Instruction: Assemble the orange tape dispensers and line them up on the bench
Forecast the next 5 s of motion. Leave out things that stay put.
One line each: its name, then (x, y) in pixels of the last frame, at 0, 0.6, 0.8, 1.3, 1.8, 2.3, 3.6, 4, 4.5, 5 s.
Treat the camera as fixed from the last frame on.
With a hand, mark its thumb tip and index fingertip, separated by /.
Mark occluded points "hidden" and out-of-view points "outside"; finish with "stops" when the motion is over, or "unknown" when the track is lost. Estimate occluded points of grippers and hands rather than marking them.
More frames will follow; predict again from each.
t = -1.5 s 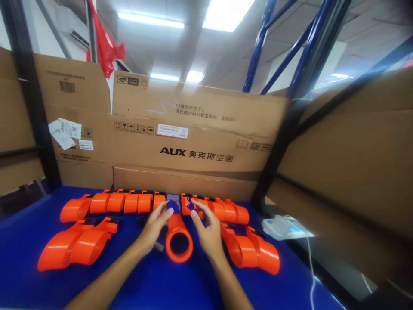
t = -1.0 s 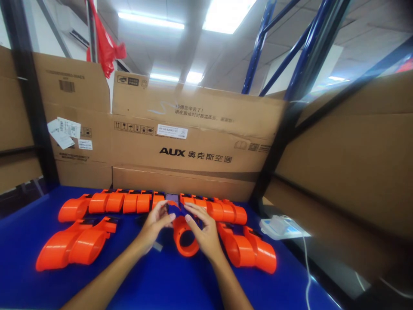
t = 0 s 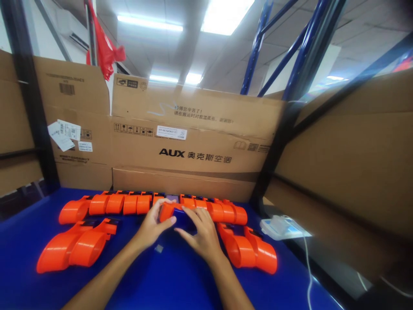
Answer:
orange tape dispenser: (170, 214) (169, 213) (169, 213) (191, 219) (176, 226) (161, 239) (108, 245) (102, 250) stops
orange tape dispenser: (227, 213) (227, 213) (227, 213) (227, 213) (227, 213) (227, 213) (227, 213) (227, 212) (228, 211) (230, 194)
blue plastic side plate: (183, 219) (181, 218) (181, 218) (203, 198) hidden hidden hidden hidden hidden hidden
left hand: (173, 217)/(172, 202) (173, 215)/(169, 205) (173, 216)/(169, 205) (179, 235)/(179, 200) (178, 239)/(173, 206) (168, 263)/(169, 225) (112, 255)/(118, 231) (146, 262)/(157, 237) (162, 267)/(169, 250) (180, 244)/(181, 237)
right hand: (179, 228)/(183, 206) (179, 228)/(182, 206) (178, 229)/(182, 206) (206, 206)/(194, 203) (189, 211)/(185, 227) (175, 226)/(173, 237) (216, 204)/(211, 192) (229, 217)/(220, 202) (222, 216)/(217, 203) (235, 204)/(227, 188)

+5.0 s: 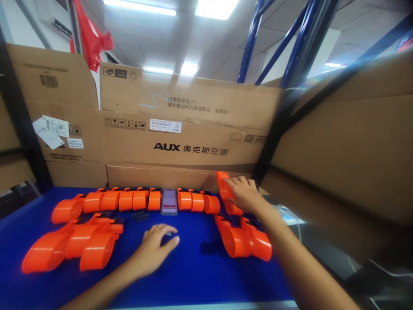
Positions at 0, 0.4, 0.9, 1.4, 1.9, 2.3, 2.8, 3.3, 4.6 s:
orange tape dispenser: (226, 187) (188, 197) (153, 219) (148, 221) (149, 223) (153, 227) (160, 236) (161, 236) (164, 235)
small metal blade: (162, 239) (162, 239) (162, 239) (165, 233) (166, 224) (170, 226) (183, 199) (182, 202) (177, 201)
left hand: (176, 238)/(177, 231) (164, 196)/(170, 191) (153, 194)/(159, 204) (148, 193)/(153, 205) (151, 195)/(153, 206) (156, 199)/(157, 207) (163, 205)/(163, 210) stops
right hand: (231, 196)/(224, 181) (194, 215)/(185, 187) (177, 207)/(173, 203) (169, 233)/(167, 231) (175, 224)/(173, 225) (177, 225)/(176, 224) (189, 200)/(187, 199) stops

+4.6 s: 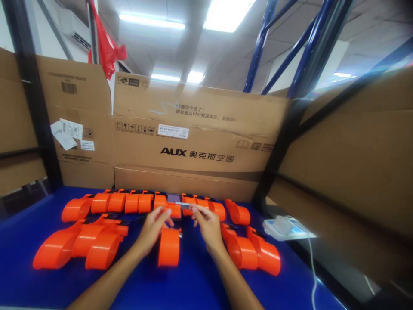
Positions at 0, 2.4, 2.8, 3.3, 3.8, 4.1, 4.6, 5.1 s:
orange tape dispenser: (169, 240) (150, 234) (166, 239) (167, 243) (165, 246) stops
small metal blade: (185, 206) (158, 191) hidden hidden hidden hidden hidden hidden
black plastic blade cover: hidden hidden (179, 201) (174, 206) (171, 208) stops
left hand: (170, 210)/(170, 215) (152, 201)/(153, 207) (168, 207)/(168, 204) (171, 211)/(170, 204) (172, 214)/(170, 212) stops

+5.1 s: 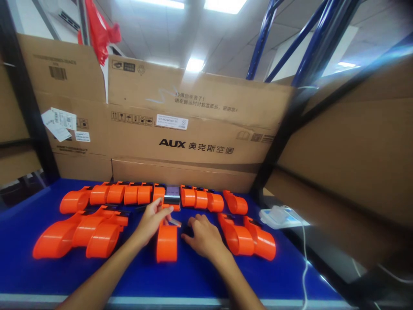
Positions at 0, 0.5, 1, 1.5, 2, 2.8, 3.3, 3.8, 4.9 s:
orange tape dispenser: (167, 238) (169, 239) (170, 237) (169, 237) (169, 237) (169, 238) (168, 239) (168, 238) (177, 249)
translucent plastic flap: (187, 231) (192, 205) (186, 203) (181, 207) (178, 213) stops
left hand: (173, 206)/(171, 204) (176, 208)/(175, 204) (174, 205)/(174, 203) (174, 205)/(173, 203) (174, 205)/(173, 202) (175, 205)/(174, 203) (175, 205)/(175, 204) (174, 205)/(174, 205) (185, 224)/(185, 204)
right hand: (186, 233)/(190, 225) (187, 208)/(191, 199) (182, 203)/(182, 200) (184, 208)/(180, 194) (181, 209)/(182, 208) (181, 212)/(183, 213) (184, 212)/(183, 208) (183, 212)/(184, 212) (185, 206)/(184, 203)

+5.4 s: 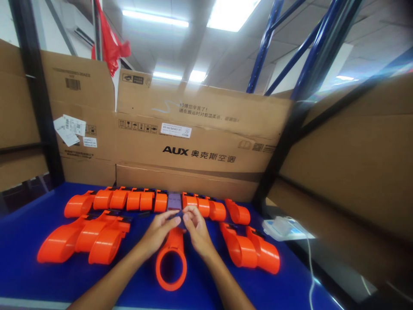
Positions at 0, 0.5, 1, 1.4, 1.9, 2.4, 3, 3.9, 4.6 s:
orange tape dispenser: (172, 258) (157, 233) (165, 238) (167, 239) (180, 234) (183, 231) (179, 237) (169, 212) (181, 222)
left hand: (179, 215)/(183, 212) (151, 196)/(157, 207) (161, 199)/(172, 205) (165, 202)/(177, 205) (169, 207)/(169, 202) (169, 208)/(169, 202) (170, 210)/(170, 200) (174, 214)/(169, 201) (172, 211)/(169, 198)
right hand: (186, 212)/(184, 213) (168, 241)/(166, 234) (186, 212)/(187, 205) (184, 213)/(183, 205) (185, 216)/(184, 203) (185, 216)/(183, 204) (183, 224)/(180, 206) (180, 228)/(180, 206) (185, 220)/(185, 203)

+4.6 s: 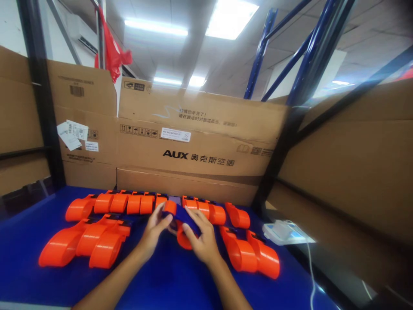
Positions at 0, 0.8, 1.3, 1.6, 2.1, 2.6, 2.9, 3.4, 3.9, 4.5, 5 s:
orange tape dispenser: (181, 226) (173, 224) (188, 217) (212, 192) (228, 199) (229, 201) (229, 206) (233, 216) stops
orange tape dispenser: (239, 217) (239, 217) (239, 217) (239, 217) (239, 217) hidden hidden hidden (244, 216) (210, 206) (173, 225)
blue plastic side plate: (186, 219) (166, 209) (191, 202) (205, 197) hidden hidden hidden hidden hidden hidden hidden
black plastic blade cover: hidden (153, 205) (163, 205) hidden hidden hidden hidden hidden hidden hidden hidden
left hand: (172, 215)/(169, 201) (165, 208)/(164, 208) (161, 205)/(167, 207) (161, 205)/(168, 206) (167, 210)/(172, 211) (169, 211)/(173, 213) (169, 211)/(174, 215) (170, 212)/(174, 215) (173, 214)/(176, 218) (174, 215)/(178, 210) (164, 213)/(163, 206)
right hand: (185, 224)/(185, 207) (178, 242)/(183, 213) (197, 212)/(197, 208) (223, 194)/(223, 197) (228, 195)/(237, 204) (225, 198)/(236, 204) (223, 202)/(234, 204) (235, 200)/(240, 202) (237, 208)/(242, 209) (210, 202)/(215, 196) (178, 229)/(178, 215)

